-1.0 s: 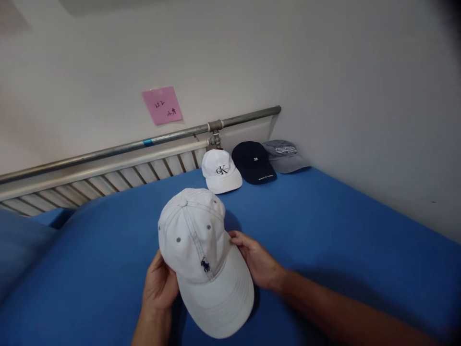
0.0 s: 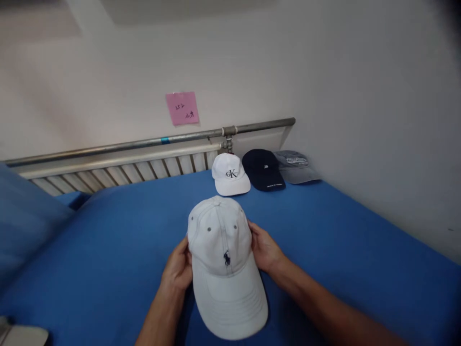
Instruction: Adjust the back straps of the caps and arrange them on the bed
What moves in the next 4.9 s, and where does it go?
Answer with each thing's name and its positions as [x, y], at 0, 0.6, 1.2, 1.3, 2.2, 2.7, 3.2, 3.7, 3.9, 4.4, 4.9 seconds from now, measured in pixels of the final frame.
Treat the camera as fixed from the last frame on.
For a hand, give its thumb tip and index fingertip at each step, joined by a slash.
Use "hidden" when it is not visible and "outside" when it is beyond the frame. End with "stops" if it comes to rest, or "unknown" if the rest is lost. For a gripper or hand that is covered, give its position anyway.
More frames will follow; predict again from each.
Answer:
white cap with navy polo logo: [225, 261] [228, 259] [224, 259] [223, 259] [228, 261] [220, 240] [184, 194] [196, 175] [199, 180] stops
right hand: [241, 221]/[237, 221] [243, 220]/[241, 218] [244, 217]/[238, 217] [244, 217]/[238, 218] [249, 216]/[247, 217] [240, 205]/[240, 204] [234, 201]/[228, 204] [232, 201]/[227, 204] [230, 203]/[227, 205] stops

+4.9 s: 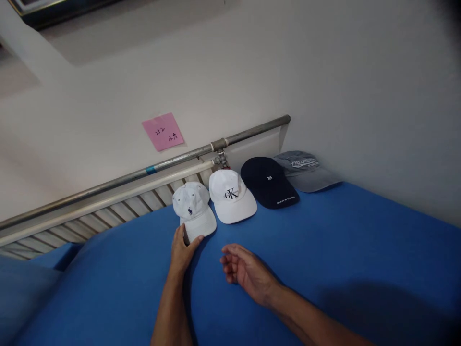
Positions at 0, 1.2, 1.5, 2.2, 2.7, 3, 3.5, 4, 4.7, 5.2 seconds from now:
beige cap with buckle strap: hidden hidden hidden [128, 319] [228, 331] outside outside outside outside outside
left hand: [200, 236]/[187, 224] [167, 310]/[163, 293] outside outside [159, 275]/[165, 268] outside/[208, 322] outside outside outside outside/[210, 335]
right hand: [228, 245]/[226, 250] [219, 269]/[217, 270] [223, 281]/[220, 285] [243, 296]/[239, 286] [258, 280]/[248, 261] [252, 290]/[241, 256] outside outside [237, 310]/[240, 313] outside/[237, 340]

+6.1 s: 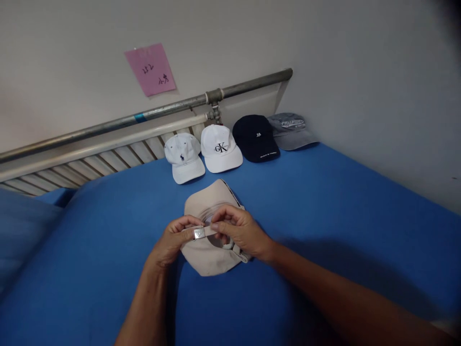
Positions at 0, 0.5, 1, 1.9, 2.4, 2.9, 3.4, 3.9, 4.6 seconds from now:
left hand: [201, 230]/[201, 225] [201, 229]/[201, 224] [203, 228]/[202, 223] [204, 227]/[203, 224] [204, 228]/[202, 224] [204, 229]/[201, 225] [206, 236]/[203, 228] [205, 235]/[199, 229] [201, 245]/[196, 254]
right hand: [211, 225]/[214, 223] [210, 226]/[213, 224] [209, 224]/[213, 224] [209, 228]/[211, 224] [214, 223]/[212, 221] [214, 232]/[210, 222] [212, 236]/[208, 225] [212, 238]/[209, 228] [206, 260]/[201, 246]

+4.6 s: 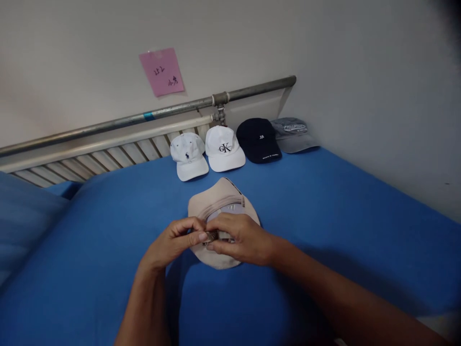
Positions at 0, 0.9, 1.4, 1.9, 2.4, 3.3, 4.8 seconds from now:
left hand: [206, 232]/[201, 242] [206, 236]/[196, 244] [205, 240]/[196, 246] [203, 243]/[196, 248] [202, 247]/[207, 234] [213, 246]/[215, 229] [213, 227]/[210, 214]
right hand: [210, 247]/[206, 235] [214, 245]/[209, 239] [209, 244]/[217, 243] [206, 242]/[222, 245] [217, 228]/[231, 231] [216, 231]/[213, 230] [223, 230]/[225, 230]

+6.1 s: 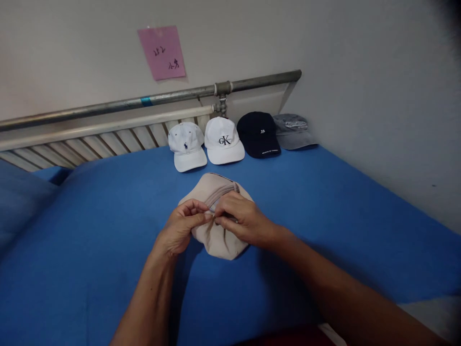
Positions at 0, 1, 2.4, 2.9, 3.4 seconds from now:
left hand: [215, 215]/[207, 209] [214, 218]/[204, 214] [206, 223]/[204, 214] [211, 224]/[205, 217] [214, 225]/[215, 215]

